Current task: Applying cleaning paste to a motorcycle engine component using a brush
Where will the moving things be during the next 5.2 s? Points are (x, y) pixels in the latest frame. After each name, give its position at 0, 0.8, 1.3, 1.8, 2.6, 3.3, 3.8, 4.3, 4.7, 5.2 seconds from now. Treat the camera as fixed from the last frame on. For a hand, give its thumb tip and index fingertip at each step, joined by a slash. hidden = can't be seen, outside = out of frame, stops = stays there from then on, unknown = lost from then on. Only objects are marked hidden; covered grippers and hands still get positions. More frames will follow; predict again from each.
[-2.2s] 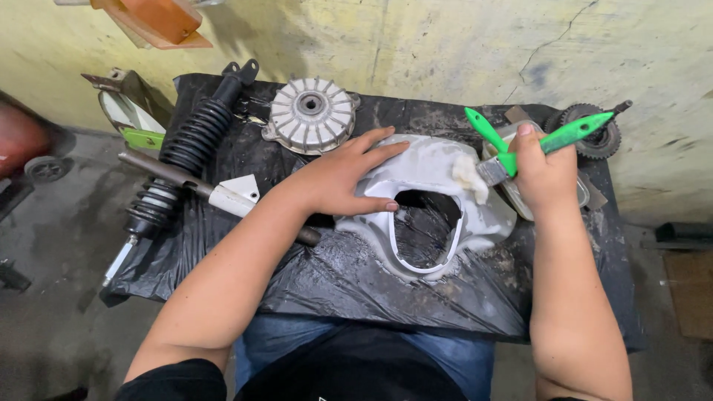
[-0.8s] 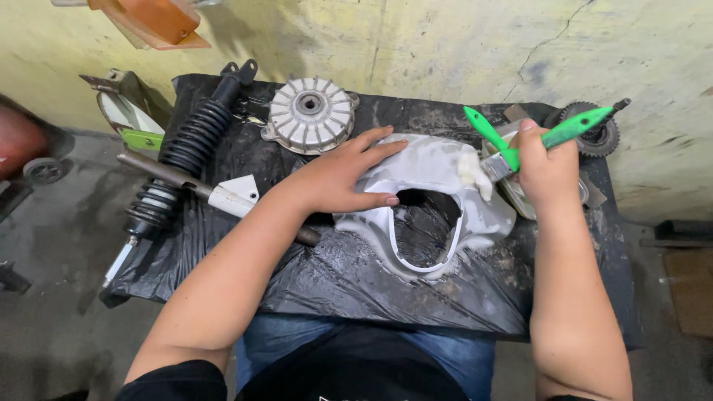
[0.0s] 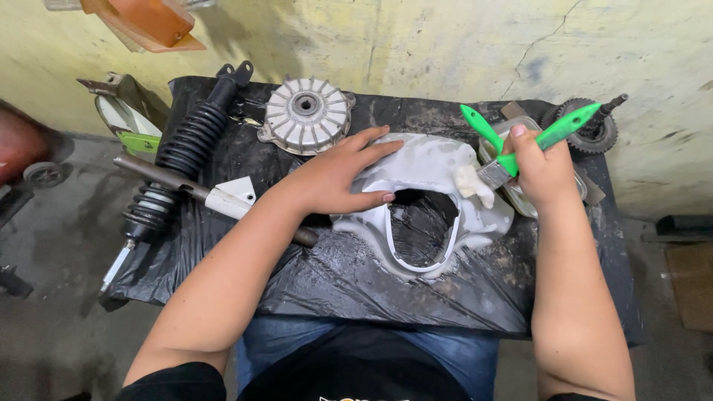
green-handled paintbrush: (526, 153) (523, 158) (523, 153) (507, 153) (507, 156) (479, 158) (503, 158) (448, 174) (455, 136) (434, 171)
left hand: (390, 199)/(401, 145) (391, 198)/(399, 145) (387, 199)/(400, 143) (390, 197)/(399, 144) (390, 197)/(401, 144) (390, 186)/(397, 139) (374, 158)/(378, 142) (351, 123)/(359, 126) stops
right hand: (517, 129)/(508, 162) (503, 132)/(488, 162) (509, 125)/(490, 145) (502, 127)/(484, 140) (502, 136)/(489, 145) (468, 141)/(466, 147) (503, 138)/(493, 153) (443, 172)/(435, 164) (455, 144)/(456, 130) (442, 175)/(433, 169)

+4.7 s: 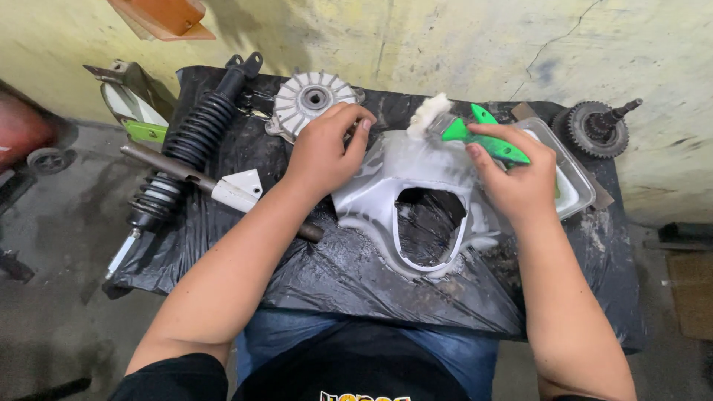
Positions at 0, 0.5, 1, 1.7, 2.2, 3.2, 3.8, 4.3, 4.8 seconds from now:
green-handled paintbrush: (468, 135) (445, 170) (425, 211) (423, 215) (419, 218) (406, 180) (398, 184) (460, 154) (549, 159)
left hand: (365, 120)/(373, 121) (363, 117)/(371, 117) (362, 117)/(370, 118) (362, 115)/(370, 115) (363, 114)/(372, 114) (368, 118)/(373, 111) (361, 109)/(368, 99) (363, 114)/(370, 103) (390, 149)/(396, 132)
right hand: (467, 143)/(468, 129) (453, 174)/(444, 168) (429, 208)/(423, 209) (424, 210)/(419, 213) (419, 212)/(419, 215) (408, 188)/(407, 177) (398, 195)/(400, 184) (466, 155)/(462, 158) (580, 140)/(563, 153)

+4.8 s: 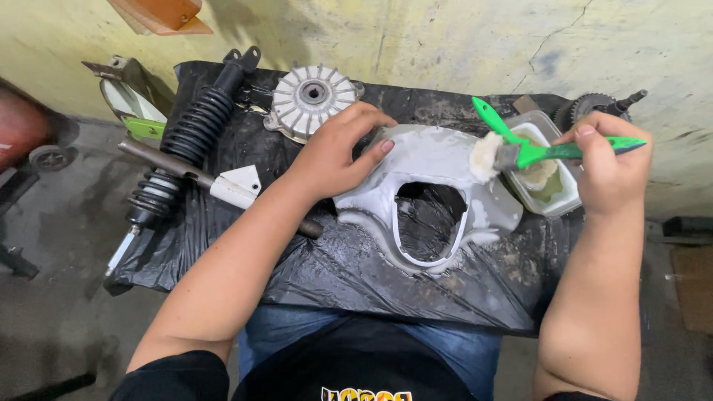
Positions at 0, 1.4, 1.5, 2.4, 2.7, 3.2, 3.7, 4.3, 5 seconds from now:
green-handled paintbrush: (551, 153) (545, 169) (541, 170) (529, 192) (558, 171) (549, 148) (545, 143) (469, 154) (426, 127)
left hand: (389, 144)/(395, 126) (390, 148)/(395, 133) (390, 147)/(396, 134) (390, 148)/(396, 135) (392, 150)/(397, 135) (392, 151)/(398, 137) (391, 150)/(397, 136) (363, 112)/(372, 95) (341, 94)/(352, 76)
right hand: (583, 133)/(565, 147) (593, 116)/(564, 152) (587, 117)/(558, 153) (530, 147)/(525, 178) (581, 115)/(563, 151) (568, 110)/(553, 135) (577, 106)/(550, 135) (467, 164)/(472, 154) (426, 124)/(428, 125)

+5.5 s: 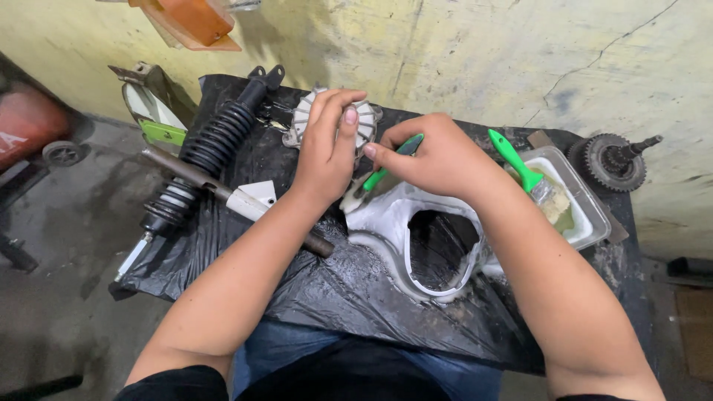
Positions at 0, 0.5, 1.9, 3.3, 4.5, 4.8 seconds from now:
green-handled paintbrush: (381, 174) (438, 173) (562, 191) (567, 184) (545, 199) (549, 181)
left hand: (349, 111)/(364, 93) (350, 114)/(365, 98) (375, 126)/(388, 117) (381, 131)/(392, 121) (387, 135)/(395, 126) (388, 137)/(397, 128)
right hand: (371, 154)/(377, 170) (436, 148)/(436, 171) (597, 135)/(565, 178) (628, 136)/(584, 171) (613, 177)/(547, 208) (620, 136)/(559, 173)

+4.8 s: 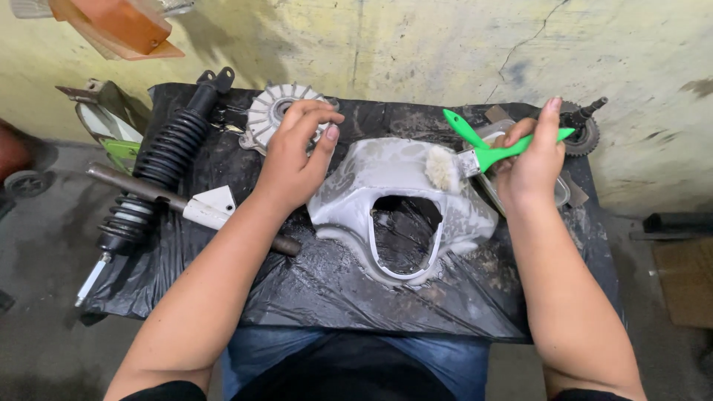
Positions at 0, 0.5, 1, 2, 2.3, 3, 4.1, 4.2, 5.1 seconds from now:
green-handled paintbrush: (500, 154) (462, 151) (517, 137) (511, 137) (500, 153) (505, 150) (499, 151) (517, 148) (458, 163)
left hand: (332, 127)/(341, 118) (332, 128)/(341, 119) (334, 130)/(341, 120) (338, 135)/(343, 124) (338, 135)/(343, 126) (339, 136)/(344, 128) (355, 167)/(361, 151) stops
right hand: (560, 102)/(509, 145) (474, 119)/(467, 137) (536, 101)/(515, 130) (535, 101)/(510, 129) (500, 124)/(498, 149) (533, 110)/(508, 142) (507, 115)/(502, 142) (529, 111)/(520, 139) (456, 137)/(460, 157)

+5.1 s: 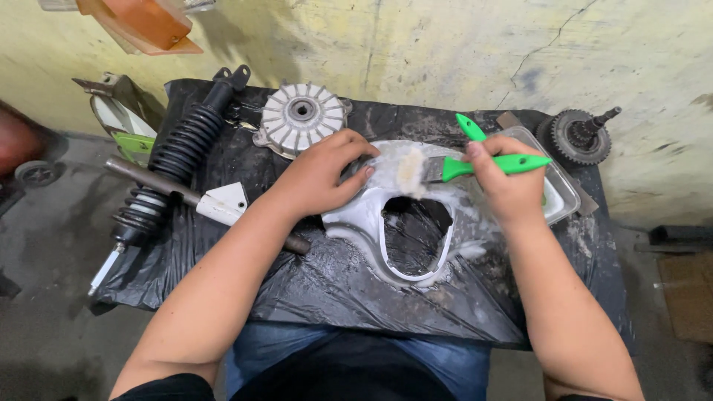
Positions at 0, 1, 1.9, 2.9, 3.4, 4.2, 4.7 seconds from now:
green-handled paintbrush: (471, 167) (501, 151) (446, 162) (442, 151) (463, 154) (473, 175) (491, 157)
left hand: (369, 171)/(375, 155) (369, 170)/(378, 155) (345, 155)/(362, 138) (346, 155)/(363, 137) (350, 157)/(364, 139) (354, 160)/(366, 142) (356, 161)/(366, 145)
right hand: (470, 142)/(473, 162) (521, 126)/(513, 157) (443, 164)/(447, 159) (439, 157)/(440, 148) (458, 156)/(462, 155) (485, 149)/(472, 168) (505, 135)/(492, 152)

